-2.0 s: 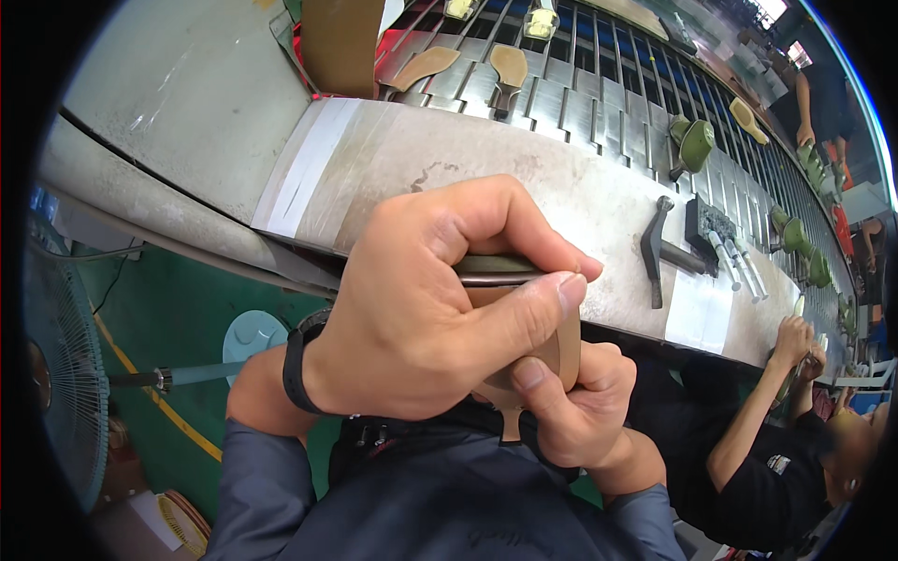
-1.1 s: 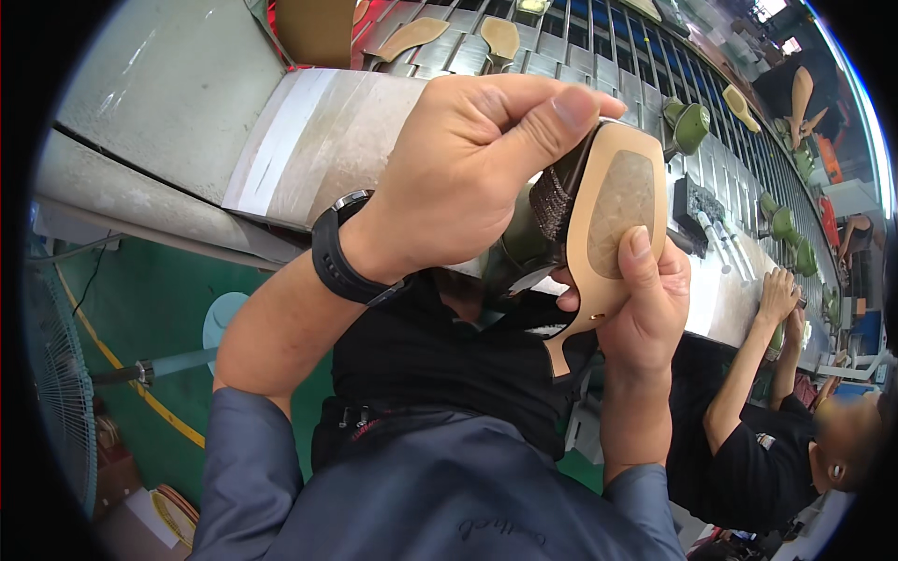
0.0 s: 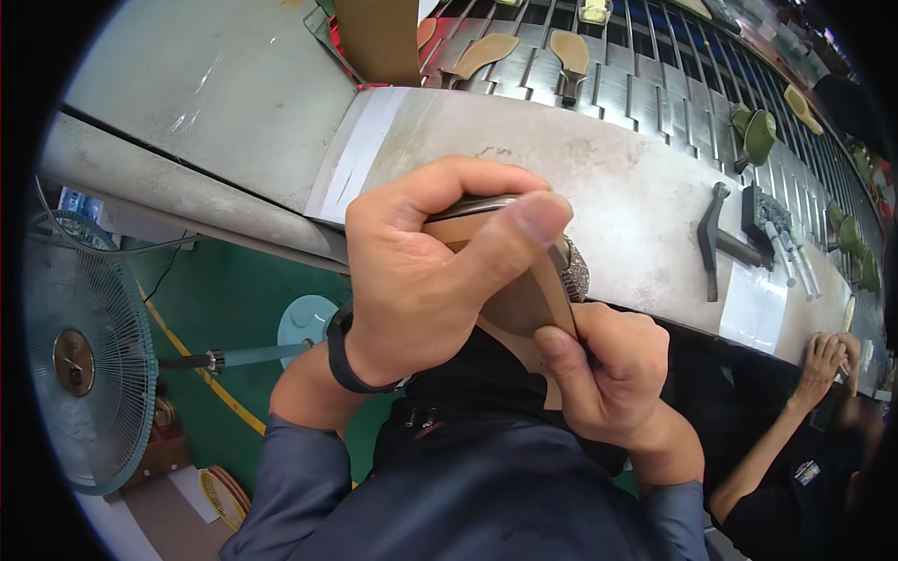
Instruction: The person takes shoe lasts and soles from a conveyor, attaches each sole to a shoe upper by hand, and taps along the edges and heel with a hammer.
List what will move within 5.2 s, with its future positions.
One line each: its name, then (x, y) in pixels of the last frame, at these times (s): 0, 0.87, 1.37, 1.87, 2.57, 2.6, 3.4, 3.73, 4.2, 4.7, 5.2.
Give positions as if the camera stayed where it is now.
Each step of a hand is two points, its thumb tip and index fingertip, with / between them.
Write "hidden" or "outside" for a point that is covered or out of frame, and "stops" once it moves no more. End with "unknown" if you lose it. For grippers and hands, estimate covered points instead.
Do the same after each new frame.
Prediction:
green shoe last with silver rhinestone upper: (540, 252) (509, 230) (576, 249) (617, 265) (560, 242) (558, 241) (554, 247) (570, 248) (577, 246) stops
tan sole with silver heel: (526, 309) (477, 271) (540, 282) (599, 302) (590, 283) (586, 282) (575, 265) (600, 253) (607, 253) stops
left hand: (529, 188)/(535, 194) (434, 157)/(432, 152) (558, 203)/(539, 163) (495, 169)/(557, 193) (513, 110)/(599, 174) (516, 116)/(600, 176) (548, 137)/(600, 175) (613, 136)/(618, 149) (621, 130)/(618, 144) (617, 123)/(615, 145) (612, 119)/(608, 145)
right hand: (535, 328)/(544, 320) (512, 292)/(530, 300) (567, 280)/(603, 216) (678, 329)/(672, 289) (608, 269)/(626, 240) (604, 262)/(621, 234) (596, 230)/(598, 197) (606, 189)/(624, 179) (593, 212)/(621, 235) (594, 204)/(606, 192) (583, 193)/(592, 189)

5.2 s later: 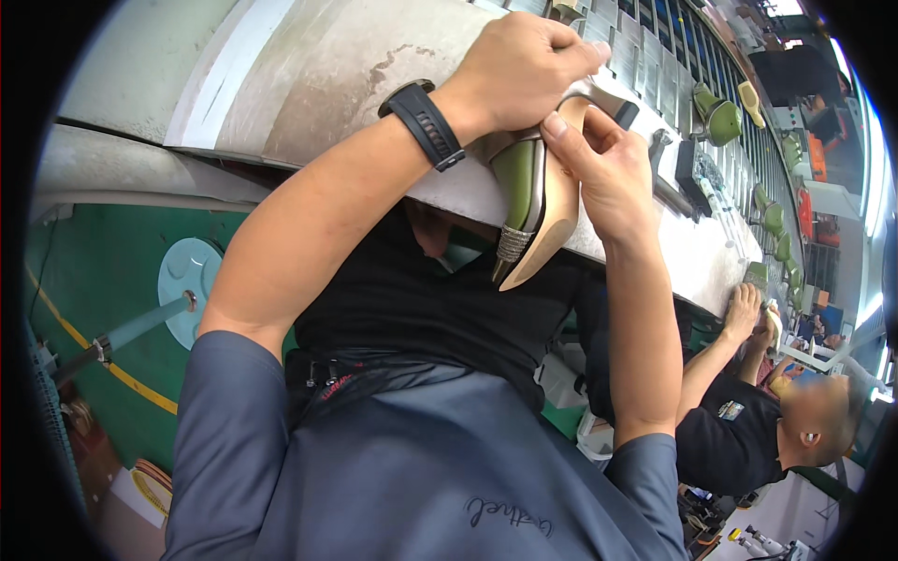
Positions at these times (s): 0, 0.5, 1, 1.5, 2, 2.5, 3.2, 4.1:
green shoe last with silver rhinestone upper: (521, 175) (542, 167) (532, 167) (523, 165) (565, 163) (567, 166) (576, 174) (589, 171)
tan sole with silver heel: (558, 194) (540, 212) (521, 216) (499, 225) (574, 205) (584, 194) (593, 195) (598, 191)
black cobbler's hammer: (665, 185) (665, 185) (665, 185) (665, 185) (660, 189) (706, 233) (707, 168) (608, 274)
left hand: (603, 45)/(579, 70) (491, 232)/(521, 156) (497, 236)/(527, 171) (503, 238)/(519, 176) (528, 233)/(553, 139) (571, 199)/(617, 117) (557, 209)/(619, 123) (565, 203)/(627, 117)
right hand: (542, 118)/(540, 112) (570, 203)/(592, 134) (553, 204)/(576, 146) (532, 195)/(548, 131) (665, 194)/(668, 164) (683, 212)/(682, 186) (667, 152)/(663, 136) (574, 238)/(597, 210)

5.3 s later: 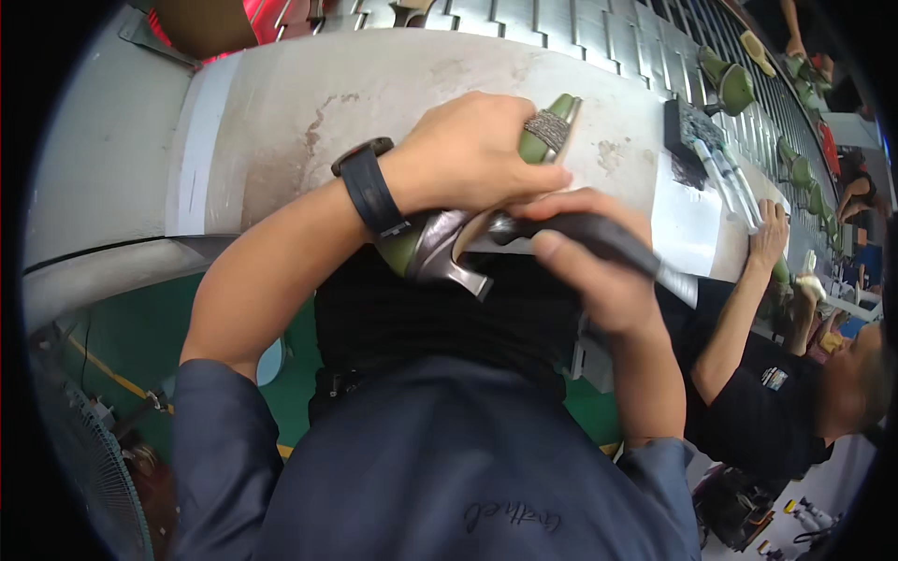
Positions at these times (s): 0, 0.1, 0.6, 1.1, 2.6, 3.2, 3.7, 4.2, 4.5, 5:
green shoe last with silver rhinestone upper: (470, 189) (488, 140) (550, 184) (450, 196) (440, 158) (437, 157) (440, 169) (452, 183) (462, 198) (461, 185)
tan sole with silver heel: (484, 227) (498, 178) (591, 182) (508, 156) (509, 169) (502, 168) (503, 180) (514, 180) (520, 177) (518, 165)
black cobbler's hammer: (589, 236) (640, 217) (732, 371) (723, 328) (560, 334) (590, 217) (581, 275) (567, 118) (552, 113) (557, 90)
left hand: (560, 171)/(512, 134) (553, 152)/(512, 93) (614, 228)/(665, 96) (581, 304)/(630, 219) (477, 231)/(468, 196) (469, 225)/(464, 194) (469, 242)/(466, 206) (483, 255)/(483, 214) (488, 272)/(483, 227) (487, 253)/(487, 218)
right hand: (536, 241)/(530, 210) (599, 195)/(592, 179) (717, 438)/(747, 325) (654, 354)/(659, 251) (508, 326)/(499, 285) (557, 217)/(550, 182) (528, 285)/(534, 230) (523, 119)/(519, 122) (519, 108)/(508, 103) (513, 101)/(502, 105)

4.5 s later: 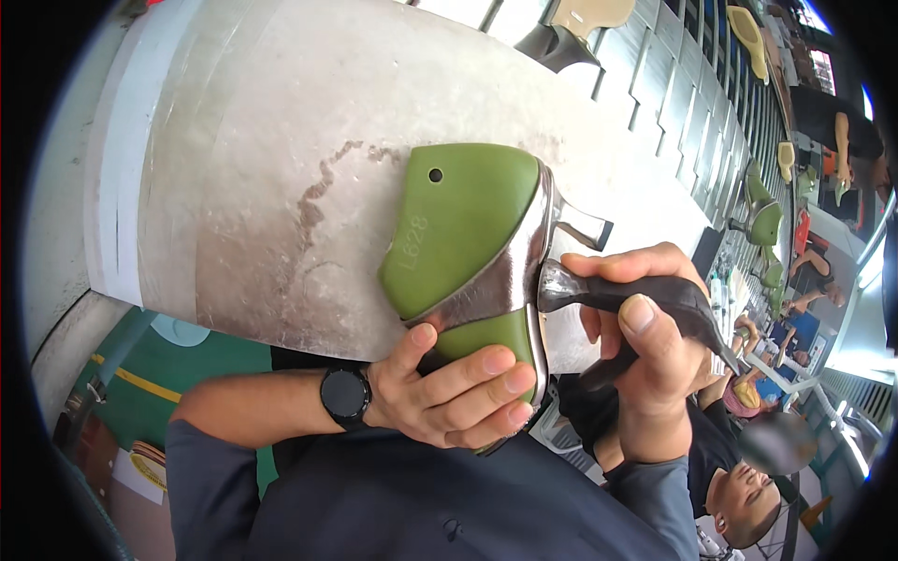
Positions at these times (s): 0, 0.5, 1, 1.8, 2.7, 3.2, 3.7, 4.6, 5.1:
green shoe last with silver rhinestone upper: (474, 273) (477, 261) (450, 279) (755, 148) (762, 170) stops
tan sole with silver heel: (546, 266) (548, 253) (436, 243) (708, 134) (712, 138) (712, 138) (712, 138) (712, 138) hidden
black cobbler's hammer: (645, 297) (663, 264) (627, 285) stops
tan sole with silver heel: outside outside outside outside outside (693, 107) (665, 108) (779, 273) (657, 404)
green shoe last with silver rhinestone upper: hidden hidden hidden hidden hidden hidden hidden (285, 180) (303, 288)
left hand: (504, 405)/(524, 396) (505, 382)/(528, 380) (405, 402)/(340, 308) (360, 252)/(350, 217) outside outside unknown
right hand: (628, 306)/(610, 266) (624, 286)/(599, 259) (638, 297)/(668, 260) (763, 136)/(753, 131) (614, 134)/(604, 77) (588, 163)/(563, 124) (577, 188)/(583, 100) (596, 234)/(643, 207) (588, 264)/(529, 282)

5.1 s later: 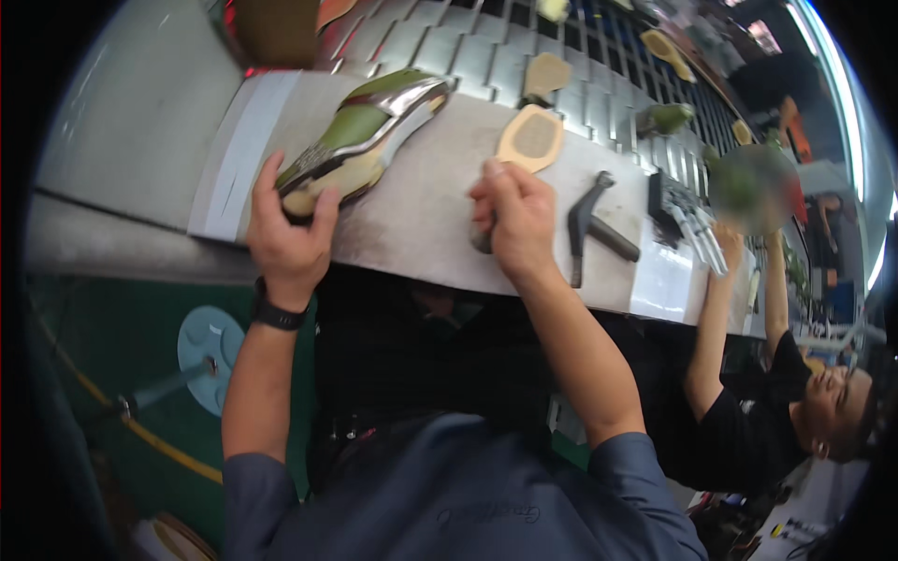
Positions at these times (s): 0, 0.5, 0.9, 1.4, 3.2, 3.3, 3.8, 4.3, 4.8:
tan sole with silver heel: (522, 157) (480, 168) (503, 180) (524, 326) (537, 320) (542, 314) (550, 269) (535, 254) (512, 264)
green shoe last with silver rhinestone upper: (365, 137) (332, 160) (285, 150) (365, 139) (484, 244) (487, 237) (492, 235) (487, 241) (472, 225)
left hand: (331, 185)/(279, 148) (321, 199)/(281, 161) (285, 92)/(275, 56) (352, 70)/(380, 15) (540, 298)/(572, 149) (546, 278)/(578, 152) (532, 117)/(583, 96) (528, 145)/(576, 86) (517, 232)/(557, 101)
right hand: (492, 157)/(474, 188) (470, 160)/(475, 205) (484, 212)/(506, 194) (523, 329)/(503, 321) (554, 300)/(499, 293) (558, 298)/(504, 285) (581, 230)/(523, 232) (579, 235)/(525, 229) (554, 255)/(518, 235)

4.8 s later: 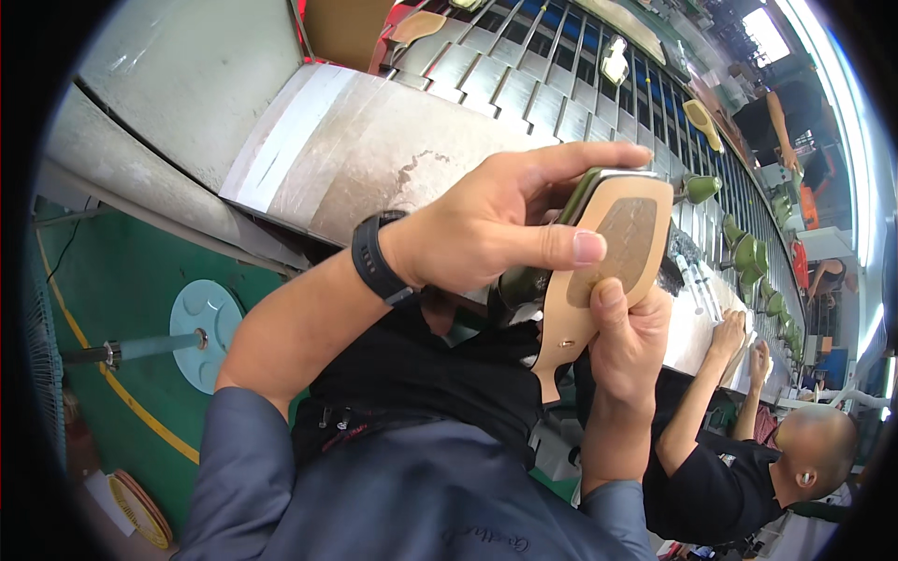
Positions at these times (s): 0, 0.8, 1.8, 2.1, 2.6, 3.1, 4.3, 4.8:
tan sole with silver heel: (603, 273) (468, 342) (397, 303) (424, 320) (579, 269) (527, 319) (522, 283) (520, 291)
green shoe last with silver rhinestone upper: (550, 241) (449, 276) (445, 261) (472, 273) (566, 294) (491, 309) (490, 262) (491, 266)
left hand: (605, 250)/(632, 154) (455, 288)/(461, 235) (366, 193)/(379, 179) (415, 225)/(417, 195) (444, 155)/(511, 177) (562, 192)/(554, 222) (570, 159)/(554, 170) (569, 164)/(553, 171)
right hand: (609, 278)/(572, 259) (470, 364)/(491, 365) (429, 321)/(462, 335) (453, 342)/(481, 336) (665, 292)/(644, 269) (554, 300)/(579, 244) (548, 203)/(545, 197) (529, 211)/(540, 192)

